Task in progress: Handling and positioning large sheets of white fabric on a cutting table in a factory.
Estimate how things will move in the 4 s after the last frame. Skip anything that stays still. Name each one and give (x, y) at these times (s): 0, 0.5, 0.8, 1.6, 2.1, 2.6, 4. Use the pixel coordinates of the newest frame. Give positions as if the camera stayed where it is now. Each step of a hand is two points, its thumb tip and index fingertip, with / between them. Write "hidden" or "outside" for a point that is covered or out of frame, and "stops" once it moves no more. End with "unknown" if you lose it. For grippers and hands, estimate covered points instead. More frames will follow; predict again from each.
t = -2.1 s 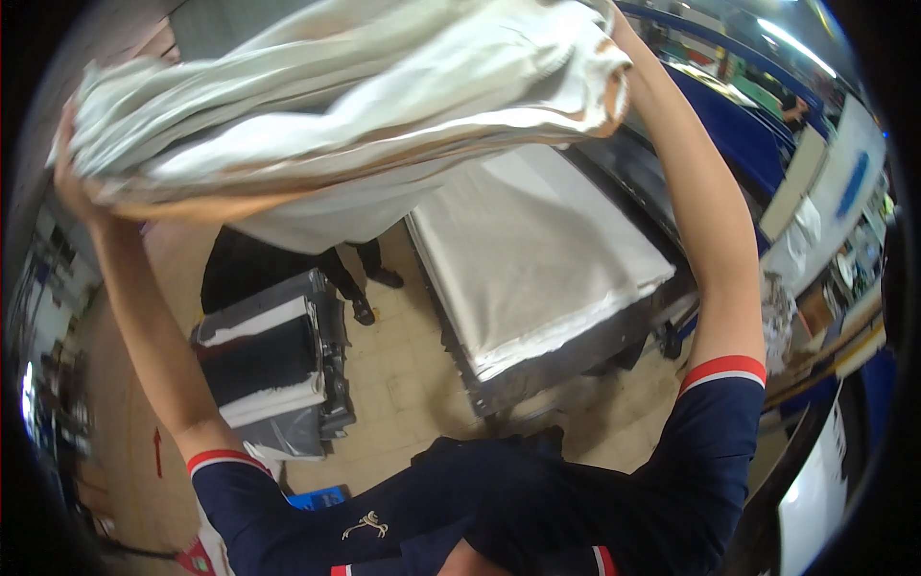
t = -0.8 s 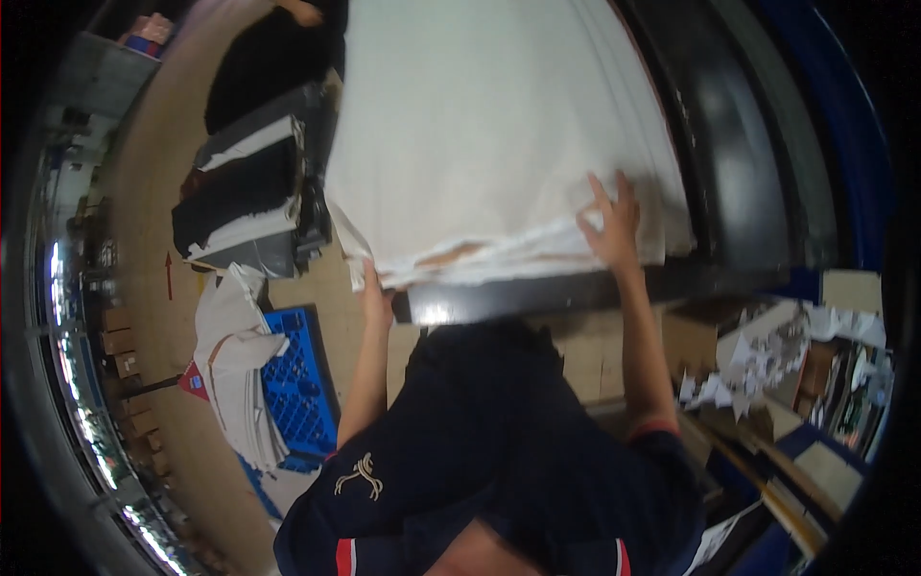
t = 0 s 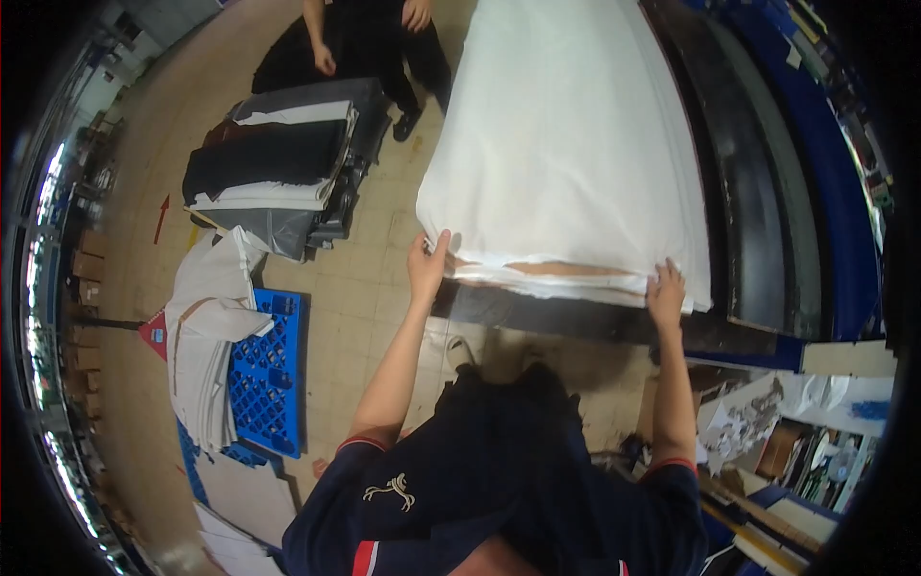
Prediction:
white fabric bundle with tan inner layer: (554, 144) (556, 140) (468, 188) hidden hidden hidden hidden
white fabric bundle with tan stripe: (209, 324) (209, 324) (209, 324) (209, 324) (209, 324) (236, 344) (224, 367)
left hand: (444, 240)/(426, 234) (410, 325)/(414, 333) (388, 414)/(397, 414) (304, 471)/(309, 469) (271, 525)/(274, 521) (205, 466)/(207, 463) (199, 455)/(202, 457)
right hand: (653, 278)/(657, 266) (647, 262)/(651, 260) (441, 303)/(439, 294) (272, 382)/(279, 383) (215, 438)/(221, 436) (202, 435)/(199, 429) (303, 519)/(306, 521)

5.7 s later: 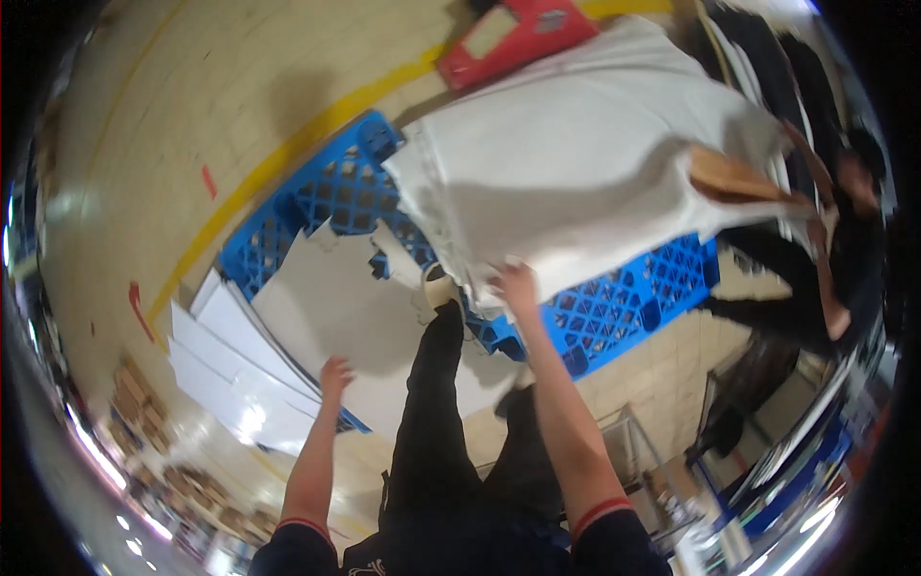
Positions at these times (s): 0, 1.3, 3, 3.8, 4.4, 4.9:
white fabric bundle with tan stripe: (590, 194) (548, 182) (556, 189) (545, 219) (549, 233) (603, 214)
left hand: (325, 357)/(334, 355) (399, 319)/(398, 321) (403, 297)/(403, 302) (494, 250)/(491, 256) (514, 206)/(514, 207) (519, 279)/(515, 268)
right hand: (487, 275)/(489, 269) (497, 263)/(497, 272) (618, 174)/(608, 168) (516, 301)/(501, 302) (544, 236)/(532, 242) (531, 300)/(546, 298)

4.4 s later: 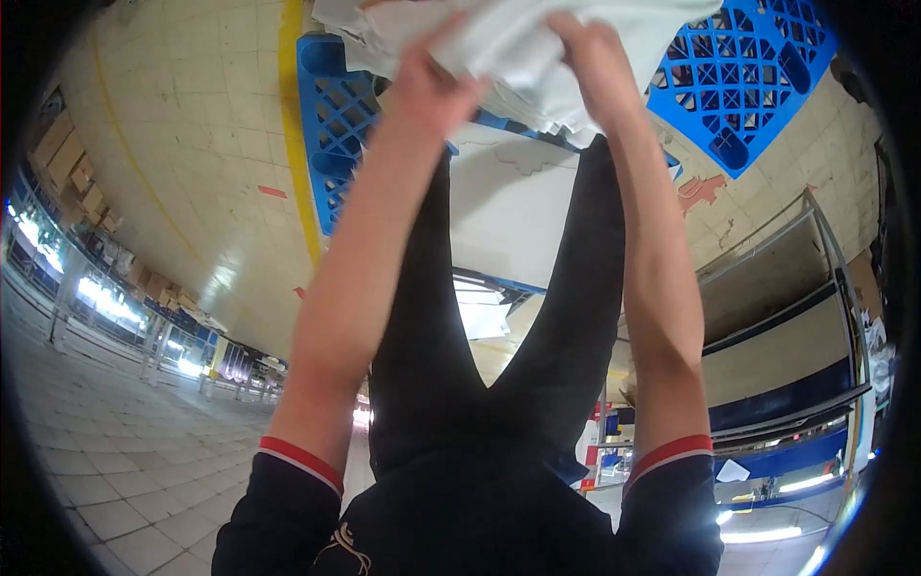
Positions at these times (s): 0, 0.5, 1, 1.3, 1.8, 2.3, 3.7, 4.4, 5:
white fabric bundle with tan stripe: (518, 36) (561, 6) outside outside (561, 27) (527, 27) (841, 133) hidden hidden
left hand: (465, 21)/(483, 15) (555, 121)/(546, 103) outside (506, 60)/(506, 51) outside outside (566, 37)/(603, 55) unknown
right hand: (558, 27)/(550, 45) (604, 138)/(633, 117) outside (634, 49)/(598, 50) (581, 97)/(580, 105) outside (730, 371)/(718, 336) (821, 457)/(826, 423) unknown

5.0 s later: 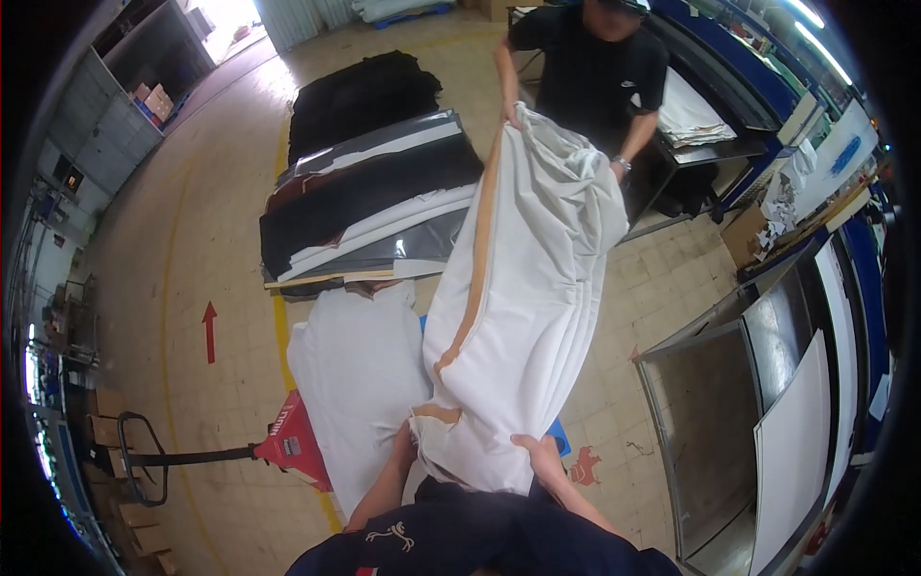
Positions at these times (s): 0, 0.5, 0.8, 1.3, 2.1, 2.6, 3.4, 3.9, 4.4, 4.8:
white fabric bundle with tan stripe: (525, 288) (555, 262) (558, 248) (588, 160) outside outside (621, 55) (612, 27) (620, 48) (612, 29)
left hand: (409, 416)/(424, 414) (464, 328)/(452, 332) (500, 278)/(478, 287) (552, 108)/(546, 116) outside outside (588, 15)/(589, 25) (598, 12)/(602, 19) (593, 20)/(596, 28) (604, 13)/(608, 18)
right hand: (519, 438)/(518, 435) (543, 347)/(541, 355) (572, 324)/(562, 333) (650, 186)/(657, 189) unknown

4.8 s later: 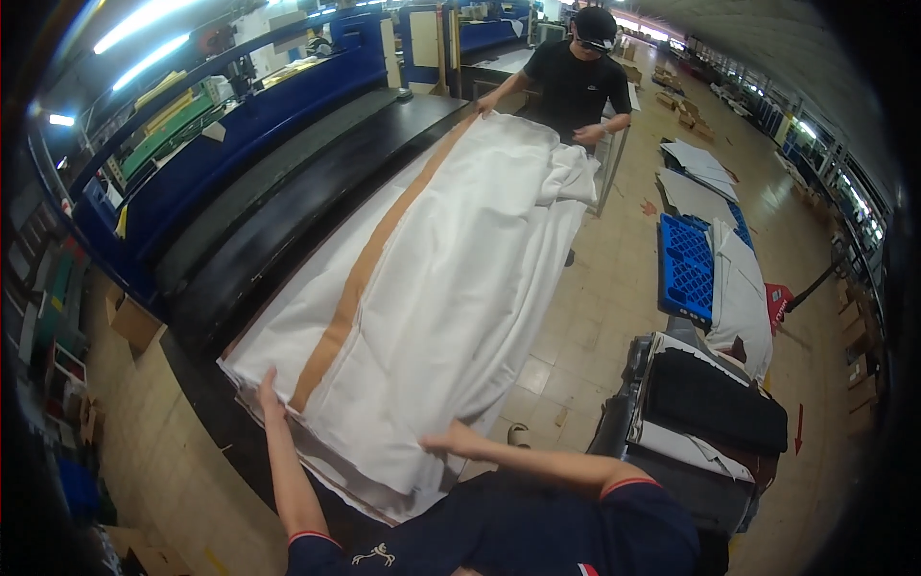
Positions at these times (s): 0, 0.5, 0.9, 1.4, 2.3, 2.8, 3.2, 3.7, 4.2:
left hand: (274, 367)/(271, 365) (245, 291)/(240, 288) (251, 324)/(246, 322) (254, 335)/(248, 330) (274, 396)/(279, 399) (259, 405)/(265, 406) (259, 395)/(266, 394) (262, 400)/(272, 399) (268, 397)/(277, 396)
right hand: (422, 442)/(420, 431) (395, 387)/(388, 362) (392, 415)/(387, 395) (390, 424)/(388, 408) (414, 465)/(413, 456) (420, 475)/(443, 481) (420, 476)/(439, 480) (428, 454)/(425, 465) (431, 455)/(434, 452)

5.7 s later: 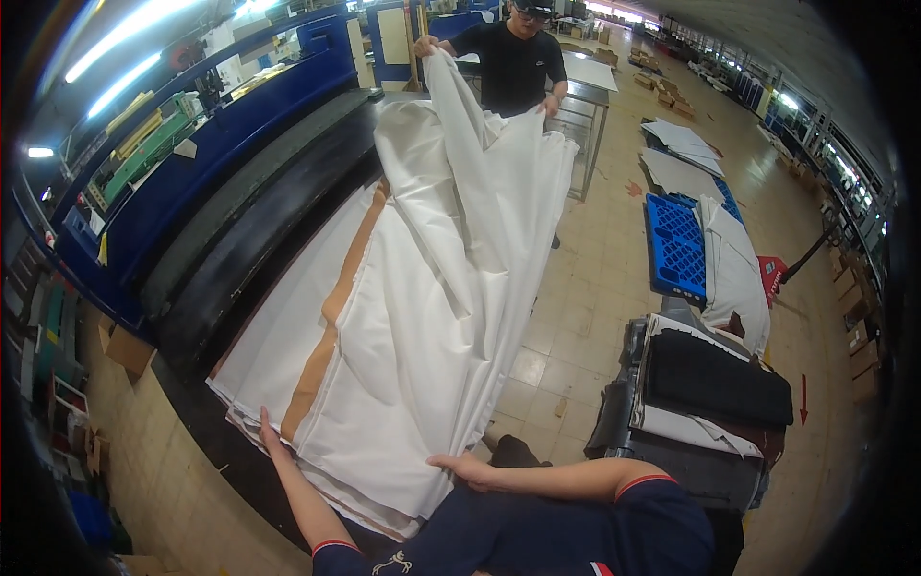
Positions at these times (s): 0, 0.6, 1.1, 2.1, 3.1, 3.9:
white fabric bundle with tan stripe: (424, 295) (423, 295) (421, 294) (442, 272) (423, 288) (423, 295)

